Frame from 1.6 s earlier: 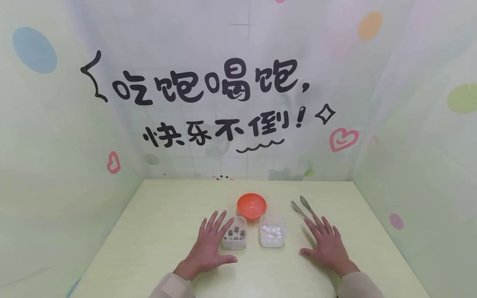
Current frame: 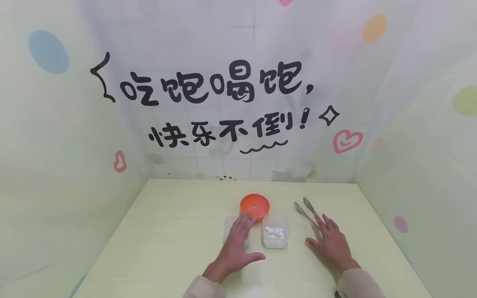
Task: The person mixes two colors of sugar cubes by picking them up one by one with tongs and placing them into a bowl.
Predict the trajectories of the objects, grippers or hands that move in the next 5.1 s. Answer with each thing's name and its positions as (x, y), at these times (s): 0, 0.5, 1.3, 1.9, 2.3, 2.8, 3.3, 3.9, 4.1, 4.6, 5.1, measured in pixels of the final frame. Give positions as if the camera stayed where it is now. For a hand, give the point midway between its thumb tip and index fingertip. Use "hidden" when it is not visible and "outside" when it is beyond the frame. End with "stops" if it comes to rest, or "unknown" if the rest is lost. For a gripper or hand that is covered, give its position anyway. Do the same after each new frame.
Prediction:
left hand: (254, 236) (257, 234) (265, 233) (269, 231) (269, 230) (269, 226) stops
right hand: (304, 226) (307, 224) (308, 224) (308, 225) (310, 226) (311, 226) stops

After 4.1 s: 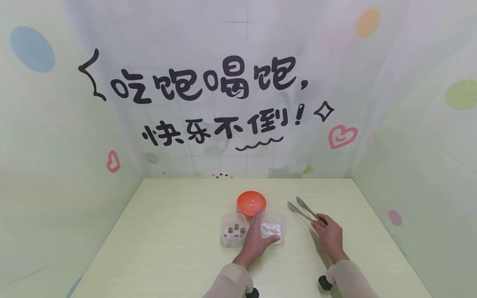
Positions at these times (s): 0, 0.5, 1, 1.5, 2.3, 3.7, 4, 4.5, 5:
metal tongs: (309, 214) (309, 215) (309, 215) (312, 215) (314, 216) (299, 223) (295, 224) (288, 225) (287, 225)
right hand: (308, 218) (308, 218) (308, 218) (311, 218) (315, 218) (300, 224) (296, 225) (288, 224) (286, 223)

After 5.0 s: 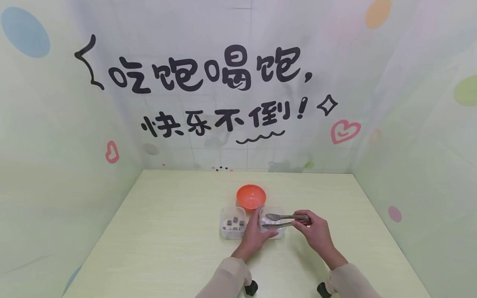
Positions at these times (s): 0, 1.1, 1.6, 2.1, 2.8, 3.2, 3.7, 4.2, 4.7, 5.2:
metal tongs: (287, 220) (285, 219) (285, 218) (288, 215) (290, 211) (290, 208) (286, 203) (282, 199) (281, 198) (284, 201)
white sugar cube: hidden hidden hidden hidden (266, 210) (264, 207) (260, 202) (258, 197) (251, 204) (251, 204)
right hand: (286, 218) (285, 217) (286, 216) (291, 214) (295, 211) (294, 209) (290, 203) (285, 199) (284, 198) (287, 201)

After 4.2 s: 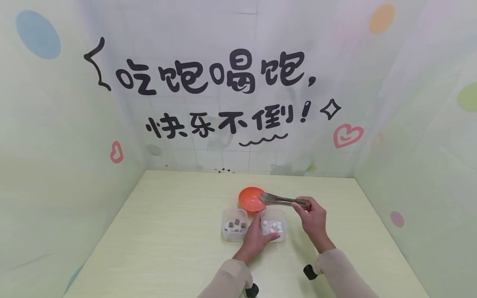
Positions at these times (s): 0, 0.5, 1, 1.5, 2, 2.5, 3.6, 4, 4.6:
metal tongs: (285, 201) (283, 200) (286, 203) (291, 209) (292, 216) (288, 218) stops
right hand: (288, 202) (286, 201) (290, 204) (296, 209) (297, 216) (292, 218) (288, 218) (287, 217) (284, 219)

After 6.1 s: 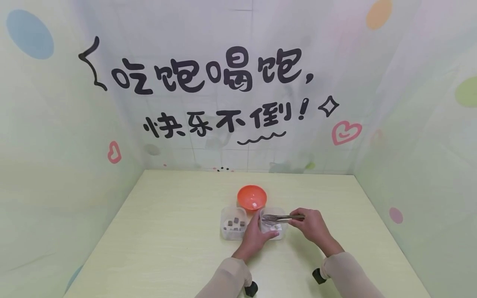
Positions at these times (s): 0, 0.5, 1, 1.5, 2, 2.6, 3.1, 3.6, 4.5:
metal tongs: (283, 219) (283, 219) (283, 219) (286, 217) (289, 212) (286, 205) (282, 200) (283, 200) (292, 212)
white sugar cube: hidden hidden hidden hidden (266, 210) (262, 198) (260, 193) (248, 199) (248, 199)
right hand: (283, 220) (282, 220) (282, 219) (287, 218) (291, 215) (286, 208) (283, 204) (284, 204) (293, 215)

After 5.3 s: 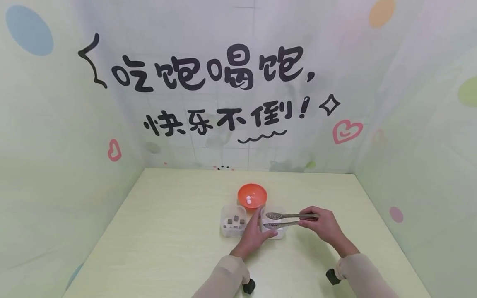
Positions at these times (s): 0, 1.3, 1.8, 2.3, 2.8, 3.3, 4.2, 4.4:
metal tongs: (291, 219) (287, 220) (286, 221) (284, 221) (285, 220) (288, 217) (290, 208) (290, 206)
white sugar cube: hidden hidden hidden hidden hidden (265, 216) (266, 202) (266, 200)
right hand: (292, 219) (288, 220) (286, 221) (284, 222) (285, 221) (290, 217) (291, 209) (290, 208)

